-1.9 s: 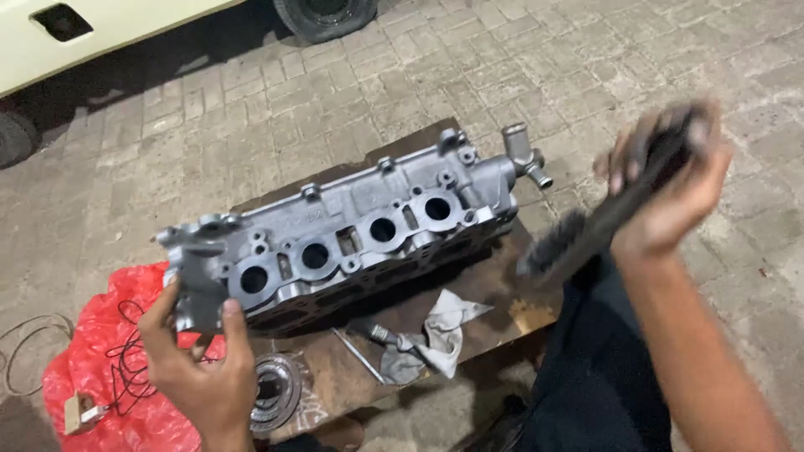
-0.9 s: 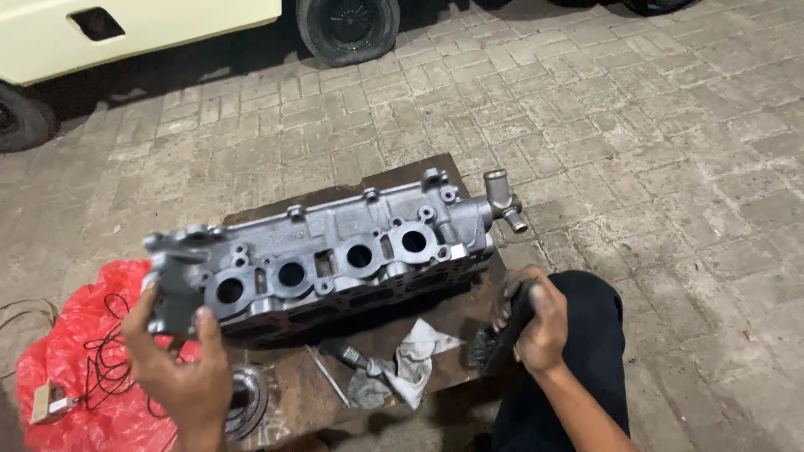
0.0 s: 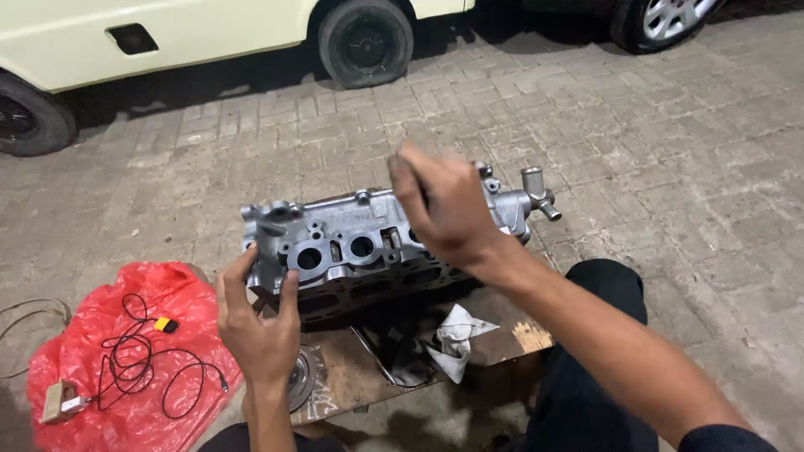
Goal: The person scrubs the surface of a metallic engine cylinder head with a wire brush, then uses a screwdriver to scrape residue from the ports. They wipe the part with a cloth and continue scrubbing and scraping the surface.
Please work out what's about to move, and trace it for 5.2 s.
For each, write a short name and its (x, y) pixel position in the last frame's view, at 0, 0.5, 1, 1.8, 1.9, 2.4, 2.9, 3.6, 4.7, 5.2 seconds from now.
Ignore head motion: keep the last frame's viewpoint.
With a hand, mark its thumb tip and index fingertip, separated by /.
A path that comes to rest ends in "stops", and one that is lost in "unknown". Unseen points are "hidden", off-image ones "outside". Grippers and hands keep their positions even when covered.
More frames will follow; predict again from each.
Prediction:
dark-handled wire brush: (423, 201) (436, 211) (449, 232) (455, 193) (443, 181) (435, 194) (458, 205) (436, 194) (443, 173) (440, 197)
right hand: (394, 167)/(403, 194) (409, 182)/(422, 199) (434, 212)/(437, 224) (432, 167)/(438, 193) (417, 153)/(419, 179) (405, 164)/(413, 189) (436, 182)/(434, 193) (415, 181)/(419, 185) (410, 147)/(413, 177) (420, 183)/(428, 202)

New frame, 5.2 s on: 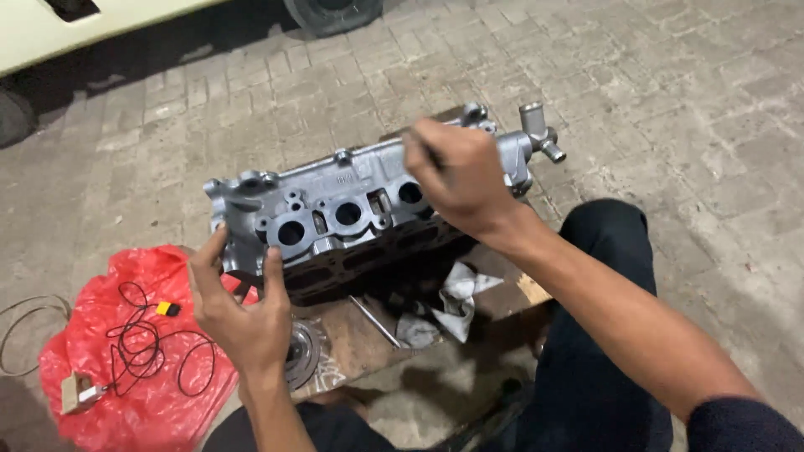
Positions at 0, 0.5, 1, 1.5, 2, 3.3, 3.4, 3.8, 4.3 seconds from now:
dark-handled wire brush: (433, 158) (448, 165) (441, 129) (425, 166) (587, 273) (430, 170) (414, 162) (398, 156) (442, 161)
right hand: (409, 143)/(419, 165) (416, 151)/(424, 167) (403, 106)/(420, 141) (407, 152)/(404, 150) (602, 221)/(562, 209) (389, 150)/(381, 161) (372, 142)/(365, 151) (356, 145)/(358, 159) (401, 148)/(393, 159)

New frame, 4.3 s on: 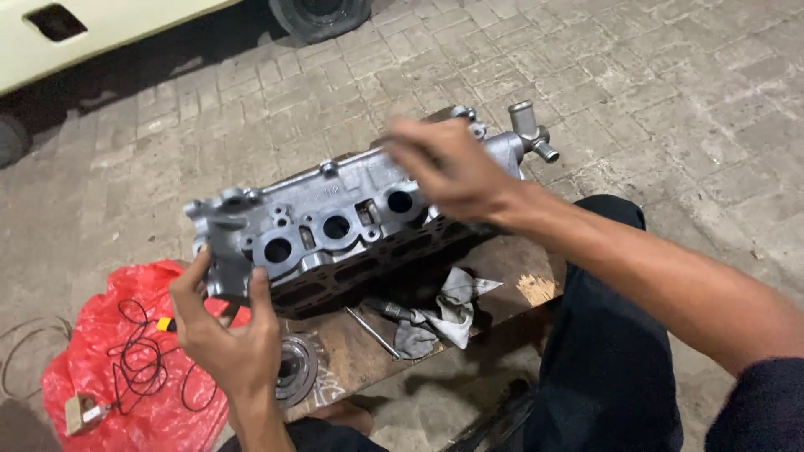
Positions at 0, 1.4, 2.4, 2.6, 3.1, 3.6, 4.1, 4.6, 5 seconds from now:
dark-handled wire brush: (431, 159) (562, 307) (537, 281) (539, 280) (536, 287) (537, 281) (471, 225) (473, 220) (480, 221)
left hand: (259, 270)/(210, 254) (262, 275)/(209, 255) (266, 283)/(213, 263) (261, 278)/(210, 267) (248, 278)/(216, 271) (250, 264)/(212, 261) (256, 262)/(212, 260) stops
right hand: (389, 149)/(382, 160) (569, 282)/(573, 249) (571, 296)/(579, 277) (568, 285)/(580, 285) (568, 293)/(573, 284) (571, 280)/(574, 276) (487, 211)/(500, 183) (490, 203)/(512, 177) (495, 198)/(530, 175)

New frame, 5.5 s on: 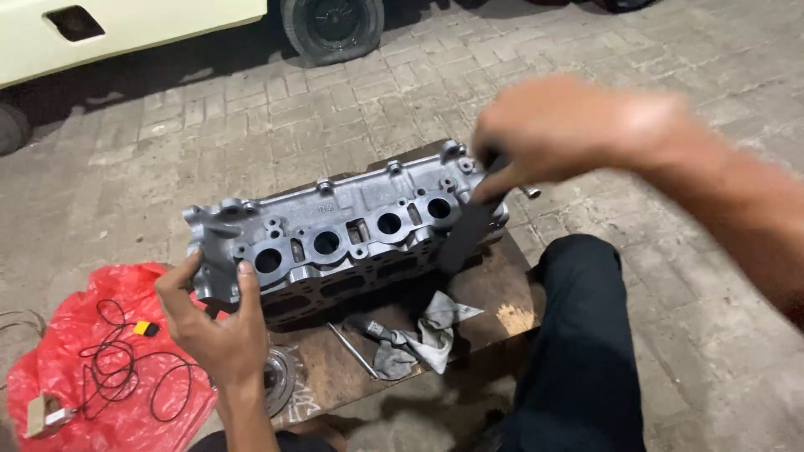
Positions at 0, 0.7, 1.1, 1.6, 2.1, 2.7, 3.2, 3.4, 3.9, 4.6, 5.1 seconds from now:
dark-handled wire brush: (472, 220) (464, 212) (444, 256) (466, 231) (483, 216) (441, 257) (458, 247) (460, 237) (459, 228) (457, 225) (459, 249)
right hand: (482, 202)/(504, 173) (483, 189)/(487, 156) (458, 240)/(469, 203) (478, 216)/(508, 188) (507, 191)/(515, 161) (457, 243)/(463, 211) (470, 231)/(491, 199) (468, 221)/(488, 187) (474, 208)/(484, 173) (473, 204)/(478, 170) (470, 231)/(496, 200)

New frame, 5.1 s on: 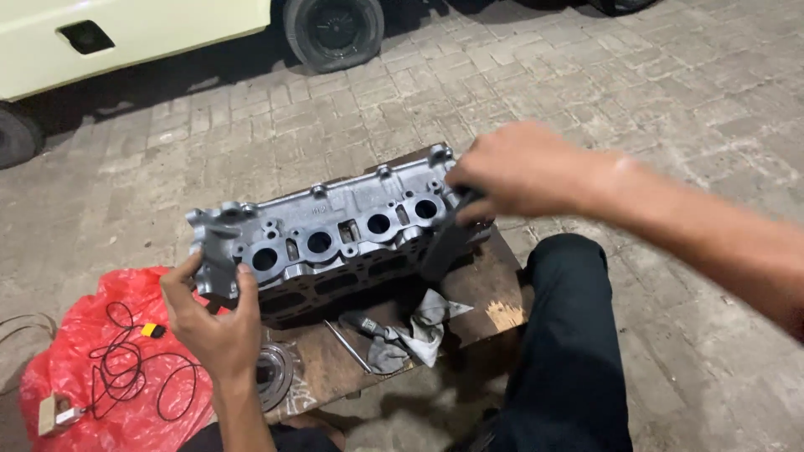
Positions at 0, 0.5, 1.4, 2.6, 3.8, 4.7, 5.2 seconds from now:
dark-handled wire brush: (448, 241) (475, 206) (490, 302) (570, 276) (461, 255) (441, 254) (432, 245)
right hand: (458, 223)/(483, 193) (491, 182)/(513, 154) (527, 294)/(528, 277) (603, 299)/(574, 291) (482, 289)/(472, 251) (466, 279)/(455, 256) (442, 284)/(441, 251)

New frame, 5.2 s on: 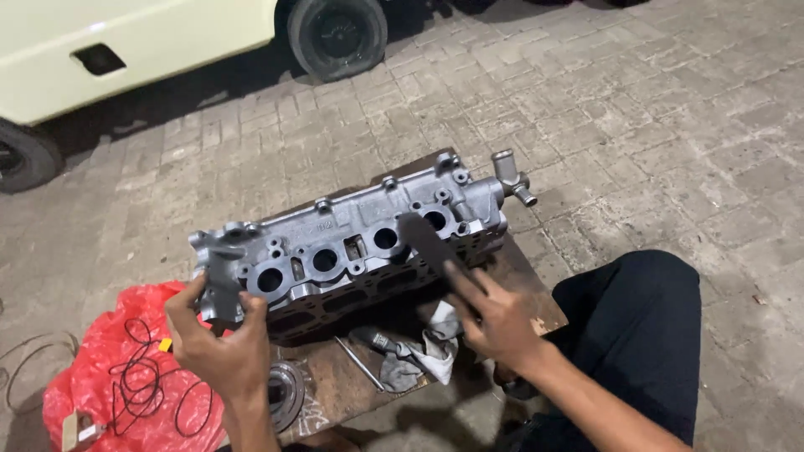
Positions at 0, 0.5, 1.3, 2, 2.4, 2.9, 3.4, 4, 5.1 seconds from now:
dark-handled wire brush: (440, 257) (441, 256) (515, 291) (479, 258) (477, 255) (446, 241) (425, 250) (476, 262) (438, 251)
left hand: (243, 294)/(204, 279) (239, 294)/(197, 276) (244, 294)/(204, 278) (237, 287)/(193, 280) (235, 283)/(194, 275) (244, 276)/(201, 272) (235, 284)/(192, 274) (236, 287)/(195, 273) (241, 277)/(199, 272)
right hand: (451, 297)/(449, 265) (450, 299)/(453, 259) (534, 337)/(542, 294) (517, 287)/(486, 258) (506, 288)/(483, 256) (471, 274)/(448, 244) (450, 272)/(436, 256) (503, 300)/(487, 266) (453, 286)/(439, 261)

